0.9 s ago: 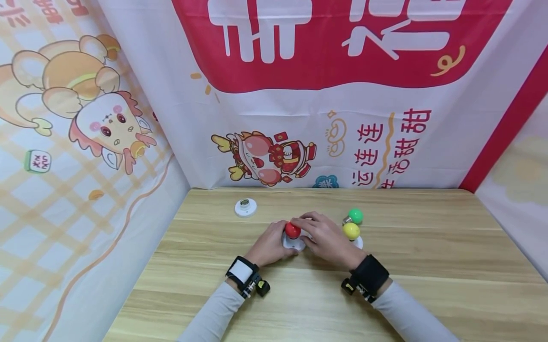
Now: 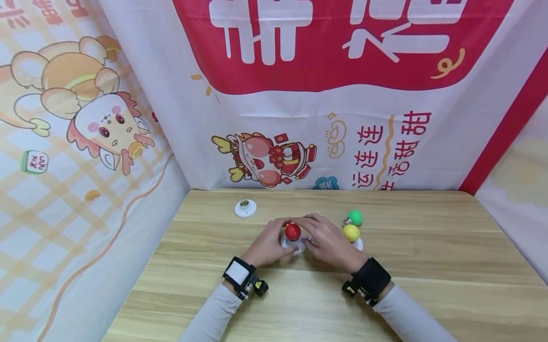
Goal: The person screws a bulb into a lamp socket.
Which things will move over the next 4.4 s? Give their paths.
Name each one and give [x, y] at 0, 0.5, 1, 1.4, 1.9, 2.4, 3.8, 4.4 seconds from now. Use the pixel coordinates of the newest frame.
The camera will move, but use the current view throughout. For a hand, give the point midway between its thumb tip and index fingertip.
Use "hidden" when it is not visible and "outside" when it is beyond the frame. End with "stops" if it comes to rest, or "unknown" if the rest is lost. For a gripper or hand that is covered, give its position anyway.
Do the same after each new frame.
left hand: [291, 232] [281, 222] [268, 210] [261, 207] [253, 205] [246, 205] [245, 210] [248, 211]
right hand: [293, 229] [310, 221] [339, 207] [350, 208] [353, 210] [349, 214] [354, 219] [353, 216]

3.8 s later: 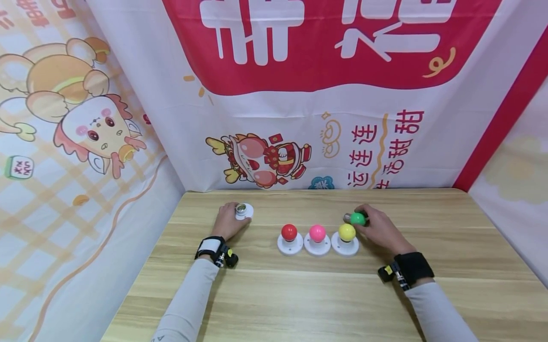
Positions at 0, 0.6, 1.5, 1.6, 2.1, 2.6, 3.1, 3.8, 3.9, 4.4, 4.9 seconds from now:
green light bulb: [356, 219] [358, 216] [356, 214] [356, 214] [354, 213] [354, 211] [354, 211] [346, 210] [345, 210] [337, 210] [333, 212]
white lamp socket: [244, 211] [246, 212] [249, 217] [250, 217] [257, 216] [261, 216] [270, 218] [284, 222] [286, 222] [294, 223] [305, 227]
left hand: [241, 211] [244, 212] [248, 216] [249, 216] [256, 217] [260, 216] [269, 218] [283, 221] [284, 222] [294, 223] [305, 226]
right hand: [350, 218] [348, 215] [347, 212] [347, 212] [346, 211] [346, 209] [345, 208] [335, 210] [334, 210] [327, 210] [323, 211]

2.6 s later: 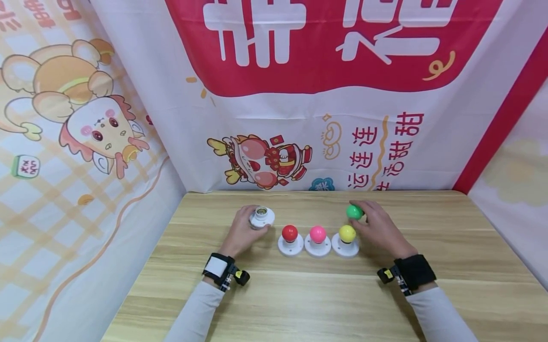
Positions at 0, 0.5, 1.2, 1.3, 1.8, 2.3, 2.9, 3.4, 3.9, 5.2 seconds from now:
green light bulb: [355, 212] [354, 211] [346, 211] [344, 211] [337, 211] [333, 212] [325, 215] [324, 220] [324, 221] [324, 224]
white lamp socket: [262, 217] [271, 218] [284, 221] [286, 221] [295, 223] [306, 227] [314, 233] [316, 236] [316, 237] hidden
left hand: [261, 217] [269, 218] [283, 222] [285, 222] [294, 223] [306, 226] [317, 231] [321, 231] [322, 233] unknown
right hand: [346, 210] [345, 209] [335, 211] [335, 211] [327, 211] [323, 212] [317, 216] [316, 220] stops

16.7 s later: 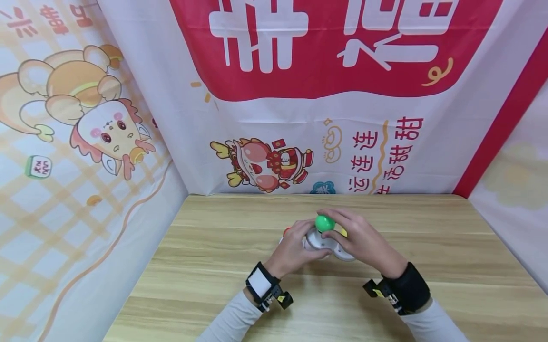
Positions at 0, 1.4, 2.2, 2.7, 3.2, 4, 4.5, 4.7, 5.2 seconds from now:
green light bulb: [325, 223] [325, 222] [324, 223] [327, 219] [334, 219] [362, 217] [375, 219] [377, 220] [377, 228]
white lamp socket: [319, 239] [319, 238] [318, 237] [322, 235] [329, 233] [355, 230] [368, 231] [371, 233] [371, 242]
left hand: [324, 235] [325, 234] [325, 233] [326, 232] [328, 232] [339, 236] [347, 245] [348, 248] [348, 256]
right hand: [316, 224] [316, 222] [313, 221] [317, 218] [325, 219] [352, 217] [364, 219] [366, 220] [367, 228]

